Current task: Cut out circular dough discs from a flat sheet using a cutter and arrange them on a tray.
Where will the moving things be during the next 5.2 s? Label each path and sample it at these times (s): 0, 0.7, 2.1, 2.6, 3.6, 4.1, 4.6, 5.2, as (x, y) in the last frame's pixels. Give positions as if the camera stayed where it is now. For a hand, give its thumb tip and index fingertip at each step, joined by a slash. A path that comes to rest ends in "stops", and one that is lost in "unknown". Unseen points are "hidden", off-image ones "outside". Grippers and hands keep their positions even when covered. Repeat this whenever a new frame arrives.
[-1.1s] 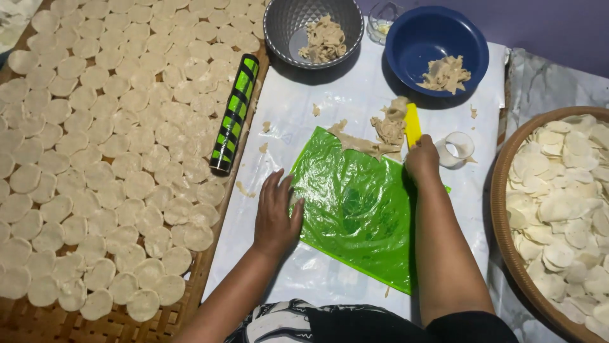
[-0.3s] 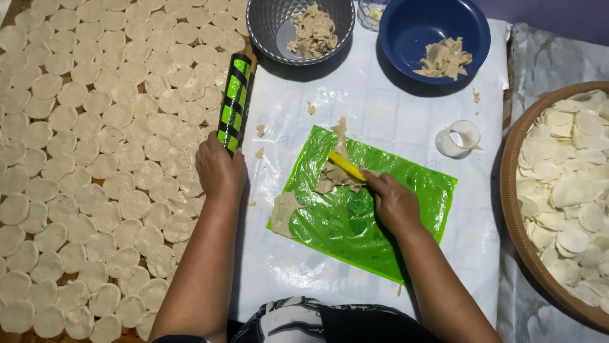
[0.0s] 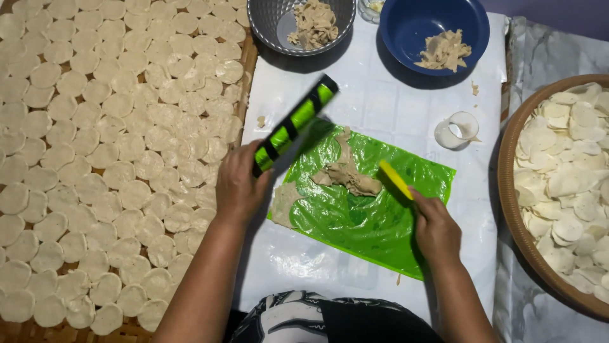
green and black striped rolling pin: (290, 129) (356, 184) (348, 149) (342, 160) (347, 134) (343, 180) (348, 168) (345, 193)
yellow plastic spatula: (402, 187) (438, 198) stops
left hand: (268, 171)/(253, 140) (325, 150)/(327, 135) (322, 117)/(315, 93) (317, 154)/(305, 126) (321, 103)/(316, 93) (315, 173)/(312, 147) (319, 148)/(315, 125) (324, 144)/(312, 118)
right hand: (416, 212)/(406, 192) (446, 181)/(460, 175) (378, 125)/(387, 107) (369, 154)/(397, 127) (377, 161)/(379, 134) (371, 189)/(383, 163) (375, 148)/(389, 122) (376, 152)/(392, 127)

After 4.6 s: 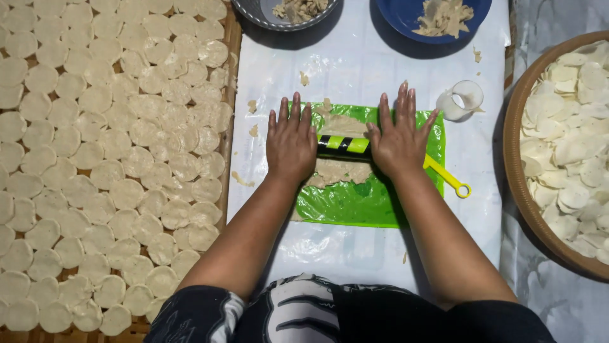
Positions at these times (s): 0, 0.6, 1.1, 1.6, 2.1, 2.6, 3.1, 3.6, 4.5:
green and black striped rolling pin: (344, 147) (341, 169) (332, 214) (329, 205) (341, 160) (347, 137) (335, 182) (343, 151) (347, 113)
left hand: (313, 128)/(306, 103) (317, 122)/(303, 95) (299, 220)/(293, 193) (291, 217)/(297, 195) (322, 139)/(314, 112) (316, 93)/(303, 69) (319, 201)/(303, 166) (324, 138)/(309, 106) (329, 86)/(322, 64)
right hand: (370, 124)/(384, 95) (372, 128)/(387, 100) (359, 224)/(374, 192) (367, 229)/(366, 205) (365, 137)/(377, 111) (375, 84)/(389, 59) (365, 189)/(391, 156) (366, 135)/(388, 103) (364, 94)/(375, 74)

